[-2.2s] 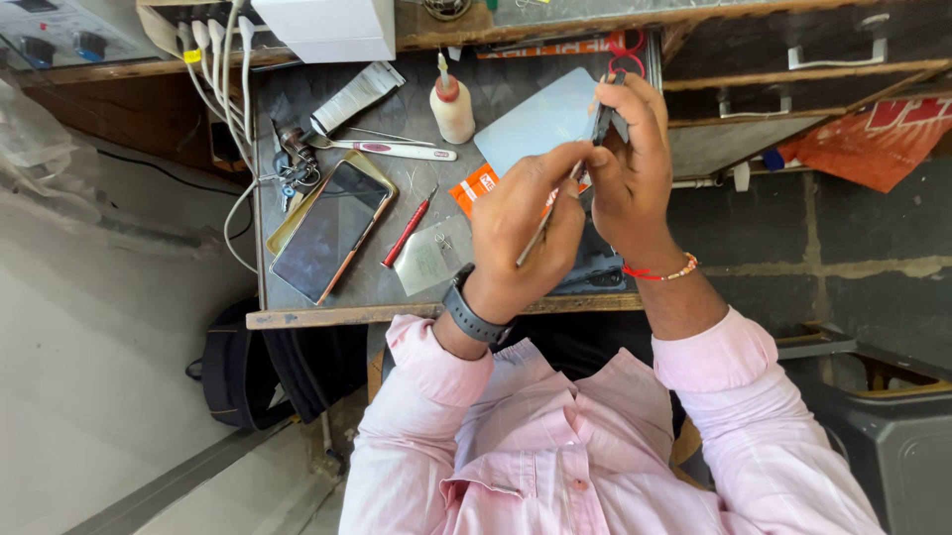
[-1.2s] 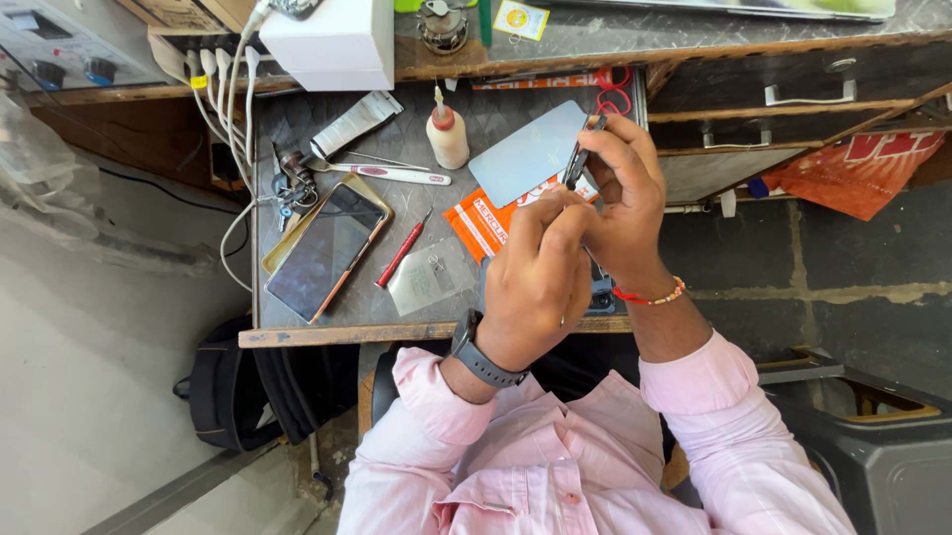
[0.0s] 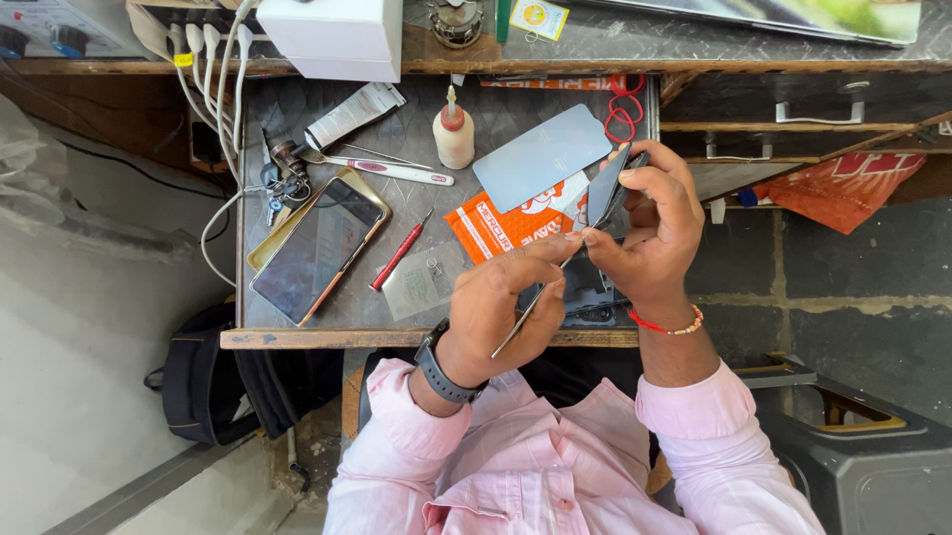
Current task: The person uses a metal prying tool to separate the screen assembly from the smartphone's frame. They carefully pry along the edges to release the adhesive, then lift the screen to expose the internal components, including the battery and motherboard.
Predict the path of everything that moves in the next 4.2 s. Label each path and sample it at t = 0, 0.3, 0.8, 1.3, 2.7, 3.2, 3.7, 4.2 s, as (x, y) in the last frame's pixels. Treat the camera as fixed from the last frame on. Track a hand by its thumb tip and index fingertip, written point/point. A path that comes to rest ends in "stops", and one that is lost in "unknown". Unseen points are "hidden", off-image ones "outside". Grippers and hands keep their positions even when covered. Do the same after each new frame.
metal prying tool: (533, 305) (535, 308) (537, 364) (540, 343) (532, 351) (529, 290) (501, 238) (522, 238)
smartphone frame with battery: (619, 190) (620, 193) (616, 189) (616, 189) (617, 195) (613, 193) (571, 168) (595, 159)
smartphone screen assembly: (604, 186) (604, 187) (603, 184) (603, 182) (605, 186) (594, 181) (565, 163) (589, 152)
left hand: (560, 273)/(549, 265) (564, 274)/(556, 267) (572, 281)/(578, 270) (575, 269)/(581, 251) (564, 279)/(569, 270) (559, 260)/(554, 237) (527, 216)/(519, 193) (550, 215)/(555, 190)
right hand: (584, 233)/(626, 170) (580, 234)/(624, 172) (582, 238)/(619, 172) (579, 235)/(618, 168) (585, 242)/(620, 182) (585, 217)/(625, 166) (562, 181)/(587, 136) (582, 176)/(608, 131)

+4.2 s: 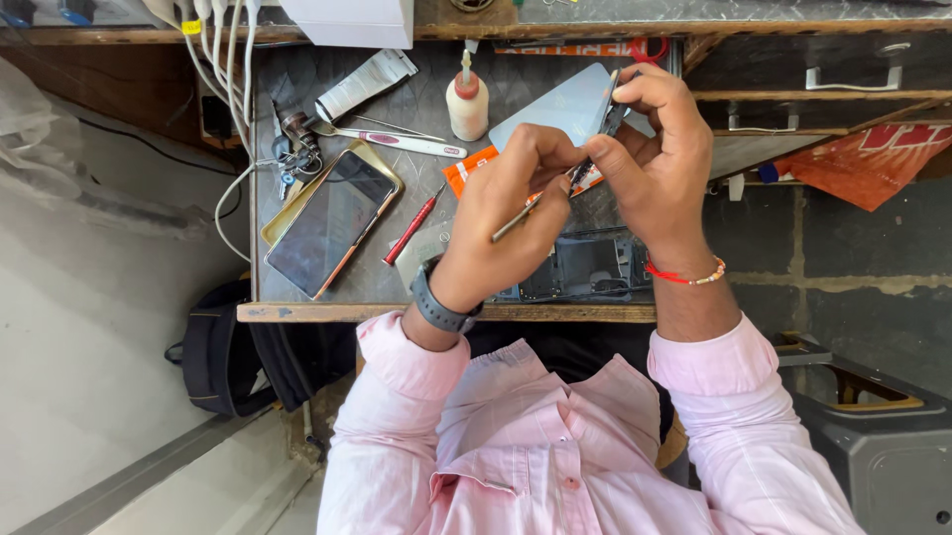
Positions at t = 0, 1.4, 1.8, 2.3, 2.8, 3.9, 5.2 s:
metal prying tool: (530, 207) (518, 290) (511, 279) (492, 260) hidden (437, 230) (437, 230)
smartphone frame with battery: (607, 126) (608, 141) (604, 150) (597, 161) (594, 168) (589, 196) (601, 193)
smartphone screen assembly: (601, 119) (589, 138) (590, 138) (582, 151) (583, 151) (553, 182) (530, 180)
left hand: (558, 183)/(564, 157) (555, 242)/(560, 225) (541, 238)/(551, 217) (517, 243)/(520, 235) (495, 204)/(462, 189) (561, 243)/(554, 141) (553, 240)/(534, 133)
right hand: (592, 144)/(621, 96) (602, 148)/(624, 109) (612, 146)/(626, 106) (620, 141)/(630, 92) (618, 147)/(628, 96) (594, 235)/(606, 137) (618, 232)/(632, 130)

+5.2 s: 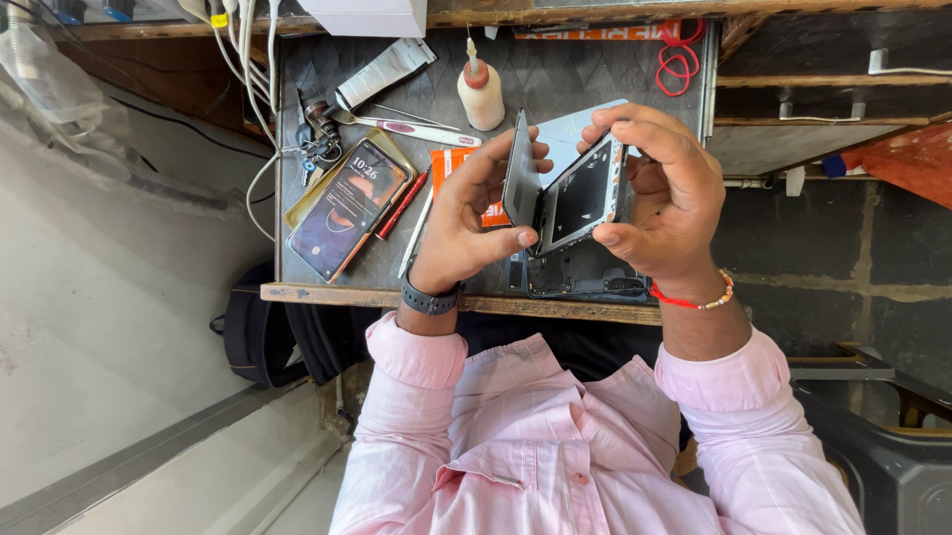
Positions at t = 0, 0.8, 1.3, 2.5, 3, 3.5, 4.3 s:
smartphone frame with battery: (583, 195) (637, 186) (615, 175) (607, 155) (604, 158) stops
smartphone screen assembly: (521, 178) (592, 183) (572, 179) (558, 160) (550, 169) stops
left hand: (540, 241)/(529, 130) (562, 278)/(558, 152) (567, 259)/(557, 155) (562, 255)/(551, 148) (565, 251)/(552, 151) stops
right hand: (598, 237)/(619, 128) (641, 222)/(659, 114) (592, 245)/(641, 82) (574, 231)/(634, 78) (577, 234)/(609, 112) (571, 234)/(599, 128) (571, 239)/(597, 132)

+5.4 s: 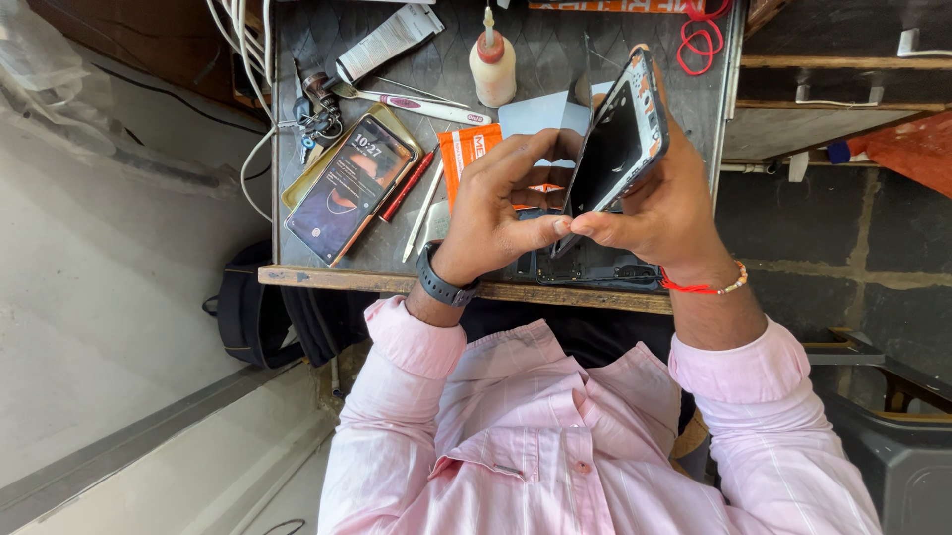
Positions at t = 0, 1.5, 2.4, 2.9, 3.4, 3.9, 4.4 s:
smartphone frame with battery: (614, 144) (626, 150) (633, 151) (633, 150) (638, 153) (649, 158) (653, 157)
smartphone screen assembly: (568, 146) (564, 141) (552, 137) (549, 140) (549, 143) (550, 145) (564, 152)
left hand: (577, 226)/(567, 133) (558, 225)/(565, 150) (538, 209)/(567, 148) (532, 191)/(567, 160) (527, 193)/(569, 169) (522, 200)/(568, 176) (518, 214)/(575, 159)
right hand: (584, 228)/(611, 106) (629, 213)/(616, 91) (641, 199)/(616, 96) (650, 187)/(627, 93) (657, 183)/(632, 97) (673, 192)/(624, 112) (678, 191)/(631, 117)

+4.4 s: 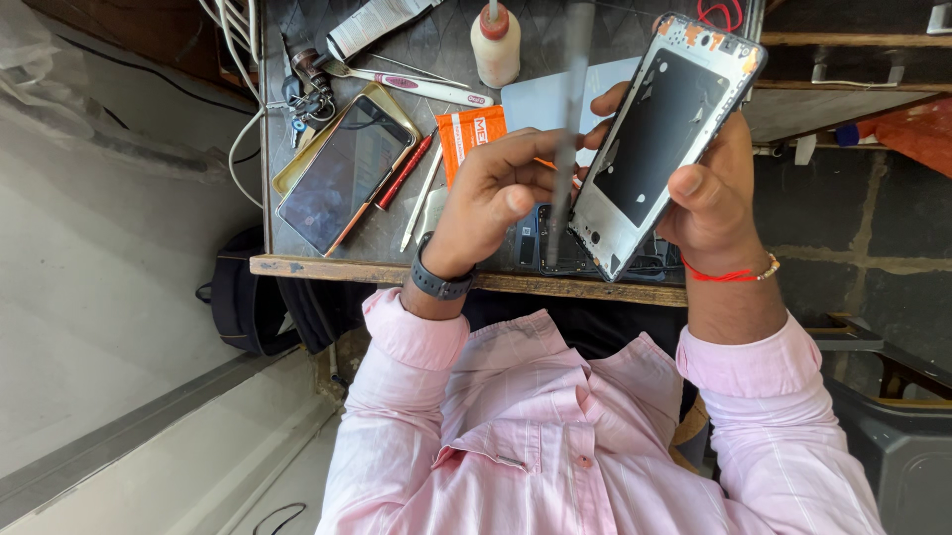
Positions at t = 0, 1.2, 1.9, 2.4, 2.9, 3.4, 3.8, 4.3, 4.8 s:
smartphone frame with battery: (662, 140) (820, 123) (810, 133) (632, 132) (657, 131) (656, 127) (636, 127) (574, 104) (563, 107)
smartphone screen assembly: (567, 134) (735, 87) (721, 114) (583, 115) (565, 107) (557, 121) (569, 108) (509, 88) (494, 85)
left hand: (519, 199)/(577, 142) (538, 222)/(564, 134) (548, 206)/(567, 138) (594, 216)/(561, 93) (554, 204)/(571, 117) (526, 172)/(563, 145) (568, 175)/(585, 135) (520, 179)/(545, 146) (499, 180)/(543, 136)
right hand: (689, 176)/(638, 97) (869, 131)/(780, 51) (840, 149)/(759, 60) (600, 203)/(649, 43) (662, 186)/(636, 78) (666, 174)/(635, 80) (633, 159)/(650, 34) (594, 193)/(640, 23) (576, 207)/(636, 33)

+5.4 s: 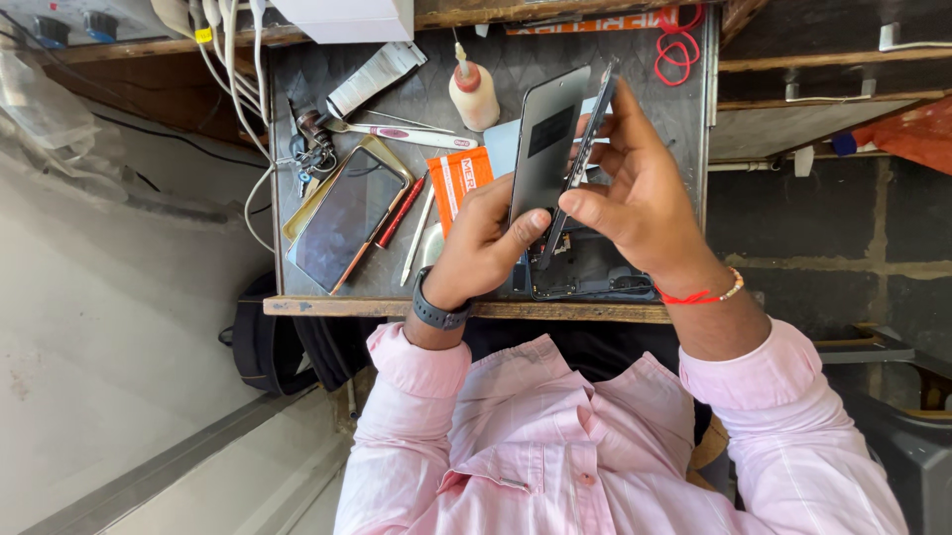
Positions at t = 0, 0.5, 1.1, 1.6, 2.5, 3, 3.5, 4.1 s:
smartphone frame with battery: (580, 160) (575, 152) (581, 157) (587, 157) (565, 155) (575, 161) (612, 184) (694, 149)
smartphone screen assembly: (543, 156) (534, 147) (542, 149) (549, 151) (519, 120) (532, 112) hidden hidden
left hand: (547, 217)/(552, 197) (532, 194)/(535, 187) (538, 197)/(538, 183) (543, 202)/(545, 186) (518, 196)/(529, 218) (514, 191)/(539, 211) (551, 220)/(529, 239) (423, 253)/(402, 258)
right hand: (565, 206)/(600, 79) (550, 214)/(606, 80) (562, 211)/(608, 71) (566, 203)/(609, 71) (642, 134)/(600, 112) (680, 137)/(546, 117) (729, 148)/(572, 129) (828, 157)/(674, 98)

